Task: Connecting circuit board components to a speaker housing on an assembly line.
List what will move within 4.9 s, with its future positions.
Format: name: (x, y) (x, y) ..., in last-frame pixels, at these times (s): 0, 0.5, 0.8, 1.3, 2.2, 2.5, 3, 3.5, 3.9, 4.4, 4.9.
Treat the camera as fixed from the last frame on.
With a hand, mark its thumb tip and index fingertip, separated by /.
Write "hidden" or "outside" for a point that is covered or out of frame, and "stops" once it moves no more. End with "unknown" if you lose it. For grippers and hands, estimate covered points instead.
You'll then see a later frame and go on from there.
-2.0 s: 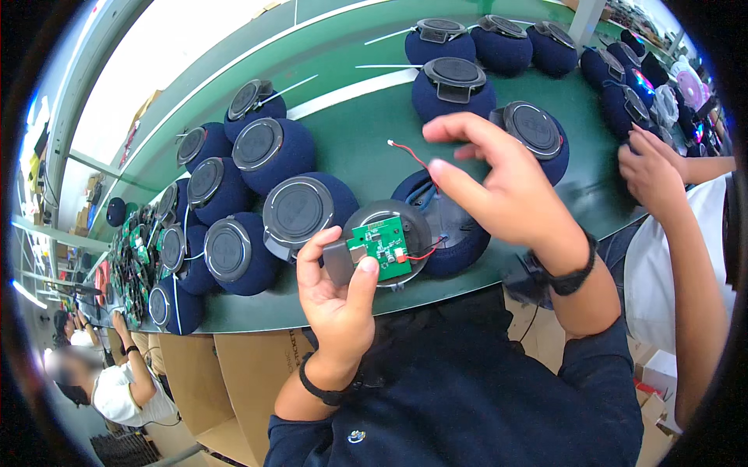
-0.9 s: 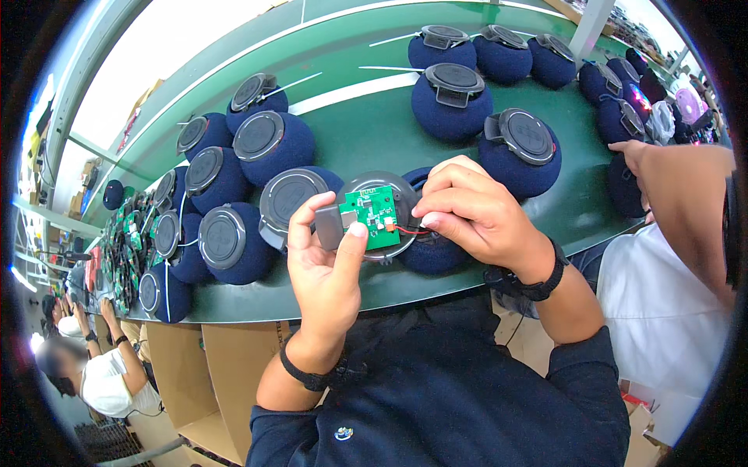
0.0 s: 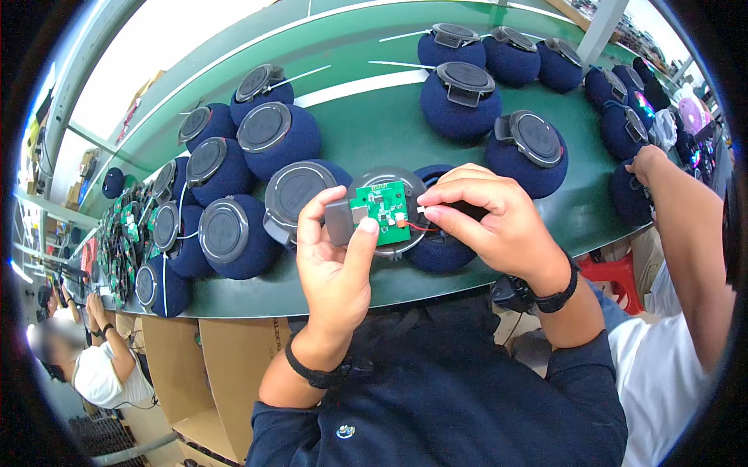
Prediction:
round black lid with green circuit board: (382, 212) (388, 211) (390, 210) (397, 214) (398, 212) (396, 210) (399, 213) (406, 213) (411, 209) (410, 190) (438, 199)
left hand: (373, 224)/(340, 187) (378, 224)/(344, 187) (382, 225)/(349, 185) (387, 228)/(354, 184) (389, 227)/(355, 187) (377, 227)/(344, 193) (382, 236)/(339, 197) (393, 240)/(345, 201) (398, 233)/(354, 195) (383, 211)/(392, 192) (435, 243)/(433, 211)
right hand: (433, 216)/(425, 200) (424, 221)/(421, 193) (428, 220)/(430, 209) (429, 218)/(442, 176) (433, 225)/(442, 203) (429, 259)/(434, 225) (420, 283)/(427, 229) (417, 295)/(426, 223) (413, 287)/(429, 212) (438, 244)/(437, 210) (443, 249)/(452, 191)

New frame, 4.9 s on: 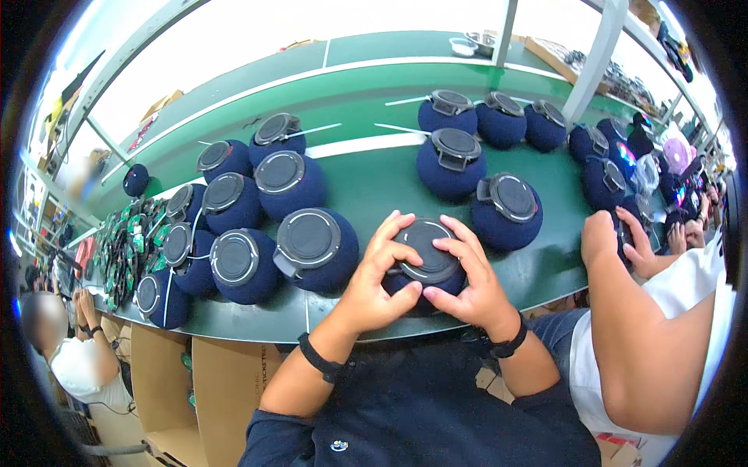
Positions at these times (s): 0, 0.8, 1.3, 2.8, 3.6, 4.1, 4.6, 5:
round black lid with green circuit board: (424, 249) (381, 222) (355, 179) (333, 83) stops
navy spherical speaker housing: (423, 266) (398, 235) (367, 196) (338, 102) stops
navy ball speaker with black lid: (317, 250) (317, 250) (317, 250) (317, 250) (321, 248) (319, 251) (330, 245) (250, 223)
left hand: (420, 287)/(420, 259) (370, 328)/(346, 340) (361, 334)/(338, 344) (367, 327)/(343, 340) (348, 312)/(333, 331) (269, 268)/(233, 237) (275, 273)/(227, 251) (263, 273)/(225, 261)
right hand: (427, 293)/(437, 243) (416, 264)/(442, 187) (377, 223)/(409, 154) (362, 144)/(361, 114) (333, 272)/(339, 191) (332, 275)/(341, 202) (344, 281)/(352, 197) (274, 261)/(286, 154)

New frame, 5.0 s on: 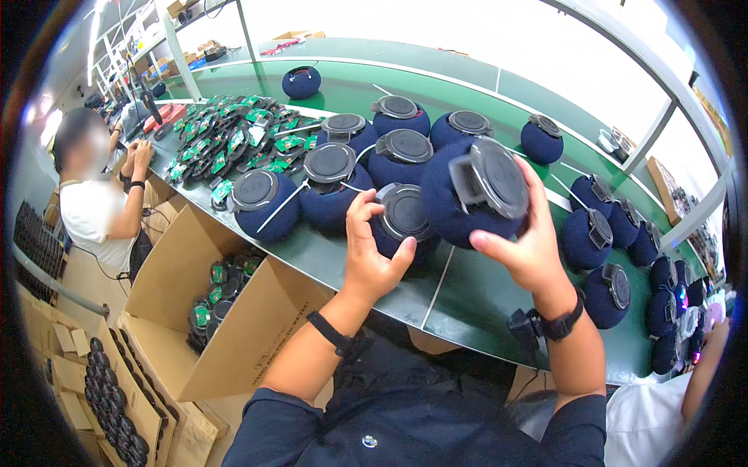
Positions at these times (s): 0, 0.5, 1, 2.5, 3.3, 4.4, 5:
navy ball speaker with black lid: (475, 193) (415, 180) (432, 176) (482, 253) stops
navy ball speaker with black lid: (404, 222) (403, 244) (414, 232) (407, 222) stops
navy ball speaker with zip tie: (401, 117) (401, 117) (401, 117) (401, 117) (405, 125) (387, 114) (386, 110)
left hand: (409, 240)/(380, 208) (403, 238)/(374, 204) (418, 239)/(380, 189) (401, 235)/(378, 194) (408, 134)/(412, 98) (369, 109)/(354, 79) (356, 150)/(327, 119)
right hand: (471, 239)/(515, 157) (421, 221)/(461, 140) (438, 217)/(477, 144) (503, 262)/(508, 227) (530, 257)/(517, 242) (530, 263)/(517, 245) (530, 258)/(522, 239)

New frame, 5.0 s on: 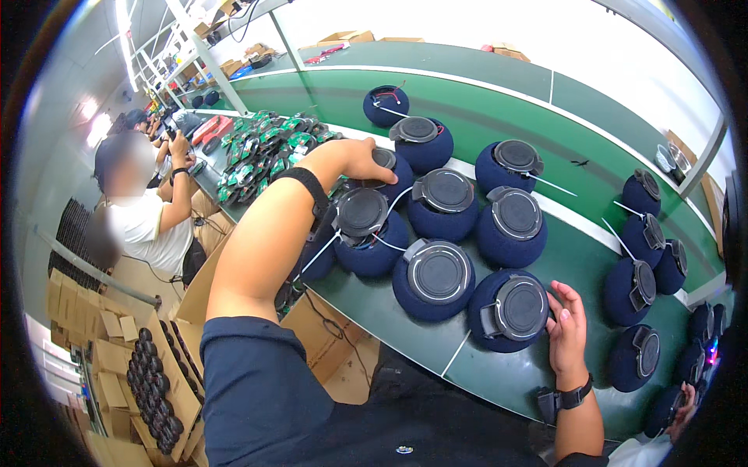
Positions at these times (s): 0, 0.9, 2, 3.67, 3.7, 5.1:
navy spherical speaker housing: (316, 257) (303, 252) (303, 277) (580, 352) (579, 352) (569, 365)
round black speaker lid: hidden (289, 240) (287, 268) (604, 346) (604, 346) (604, 367)
navy ball speaker with loose lid: (369, 232) (369, 232) (369, 232) (352, 235) (347, 234) (345, 218)
left hand: (394, 183)/(366, 146) (307, 277)/(299, 216) (277, 274)/(286, 272) (370, 259)/(328, 217) (365, 257)/(323, 218) (456, 337)/(417, 266)
right hand: (562, 309)/(560, 284) (570, 306)/(566, 281) (562, 310)/(560, 285) (618, 373)/(596, 338) (618, 372)/(596, 337) (616, 389)/(584, 339)

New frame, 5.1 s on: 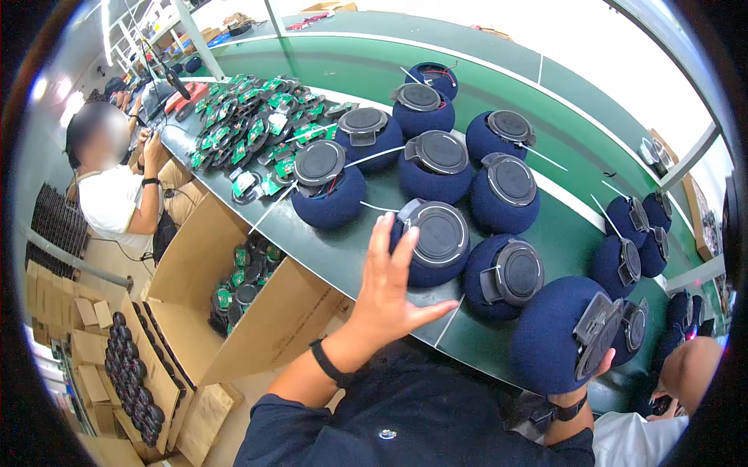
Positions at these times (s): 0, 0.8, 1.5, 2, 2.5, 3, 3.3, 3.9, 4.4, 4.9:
navy ball speaker with black lid: (430, 243) (438, 236) (438, 236) (438, 236) (438, 236) (438, 236) (438, 236) (438, 236) (397, 219) (413, 226)
navy spherical speaker housing: (561, 335) (552, 321) (551, 312) (550, 313) (547, 311) (549, 314) (549, 314) (556, 319) (565, 313) (553, 316)
round black speaker lid: (598, 336) (579, 317) (575, 309) (575, 309) (573, 308) (576, 310) (578, 310) (586, 314) (597, 304) (583, 310)
navy ball speaker with zip tie: (499, 135) (499, 135) (499, 135) (493, 139) (478, 135) (488, 129) stops
left hand: (449, 305)/(413, 227) (452, 239)/(452, 171) (441, 190)/(442, 150) (511, 144)/(519, 114) (489, 140)/(501, 112) (420, 201)/(438, 148) (422, 188)/(440, 143) (385, 274)/(376, 218) (407, 254)/(392, 221) (437, 227)/(420, 197)
right hand: (608, 360)/(575, 310) (596, 334)/(567, 294) (598, 323)/(567, 283) (598, 323)/(563, 284) (595, 322)/(563, 287) (598, 323)/(561, 285) (597, 324)/(563, 288) (600, 328)/(569, 292) (603, 324)/(577, 291) (599, 324)/(568, 288)

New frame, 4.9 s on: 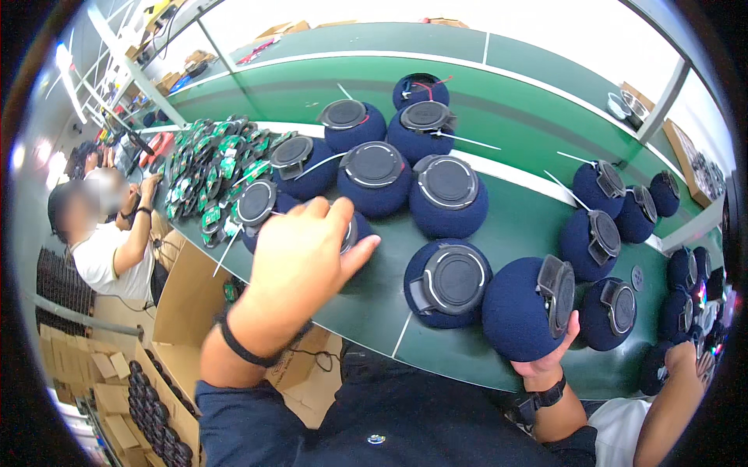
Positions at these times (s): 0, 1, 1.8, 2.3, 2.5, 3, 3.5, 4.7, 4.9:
navy ball speaker with black lid: (448, 284) (448, 284) (448, 284) (448, 284) (448, 284) (418, 279) (409, 265) stops
navy spherical speaker housing: (526, 309) (512, 316) (522, 311) (528, 312) (537, 311) (545, 305) (504, 313) (489, 355) (490, 352)
round black speaker lid: (560, 298) (540, 311) (558, 305) (566, 305) (576, 305) (582, 295) (521, 301) (488, 320) (485, 315)
open navy housing with red wires: (420, 91) (452, 68) (523, 179) stops
left hand: (366, 246)/(342, 221) (447, 80)/(442, 64) (499, 195)/(506, 169) (462, 223)/(478, 184) (463, 244)/(476, 201) (421, 325)/(445, 281) (405, 352)/(401, 317) (467, 330)/(459, 298) (462, 321)/(455, 293)
right hand: (580, 311)/(539, 277) (573, 318)/(516, 281) (581, 319)/(537, 277) (585, 316)/(541, 276) (593, 320)/(555, 276) (593, 315)/(559, 278) (556, 314)/(522, 277) (514, 344)/(516, 321) (508, 337)/(514, 318)

